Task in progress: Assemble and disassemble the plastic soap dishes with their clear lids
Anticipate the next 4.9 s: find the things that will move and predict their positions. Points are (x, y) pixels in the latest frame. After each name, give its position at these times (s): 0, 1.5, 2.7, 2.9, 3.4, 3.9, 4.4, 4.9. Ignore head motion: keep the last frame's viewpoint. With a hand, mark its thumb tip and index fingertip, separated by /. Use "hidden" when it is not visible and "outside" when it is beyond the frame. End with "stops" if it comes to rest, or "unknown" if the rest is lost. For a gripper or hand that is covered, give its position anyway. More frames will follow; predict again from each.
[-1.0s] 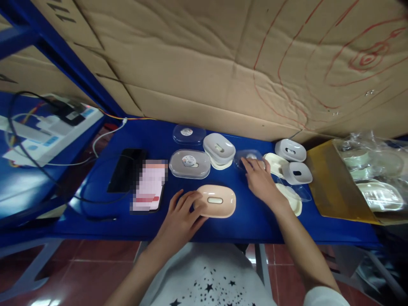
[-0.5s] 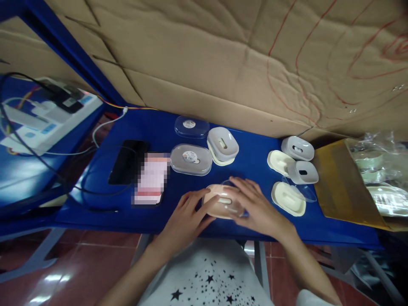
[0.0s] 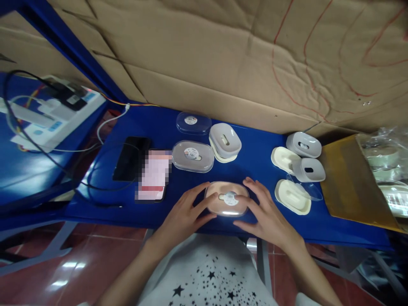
peach soap dish: (227, 199) (207, 170) stops
clear lid with sticker: (228, 200) (208, 168) stops
light gray slotted soap tray: (225, 139) (247, 200) (250, 196) (241, 197) (228, 200) (229, 201) (234, 202) (233, 201)
clear lid with sticker: (193, 123) (193, 123) (193, 123) (193, 123) (193, 123) (193, 123) (203, 124) (248, 156)
left hand: (213, 212)/(217, 195) (224, 204)/(232, 198) (234, 203)/(238, 201) (224, 209)/(231, 205) (215, 213)/(221, 207) (217, 217)/(226, 211) (221, 217)/(230, 211) (227, 217)/(232, 212)
right hand: (235, 219)/(234, 200) (263, 219)/(254, 212) (255, 218)/(249, 206) (254, 218)/(243, 208) (251, 192)/(240, 187) (225, 142)/(212, 134) (225, 139)/(213, 129) (238, 214)/(234, 192)

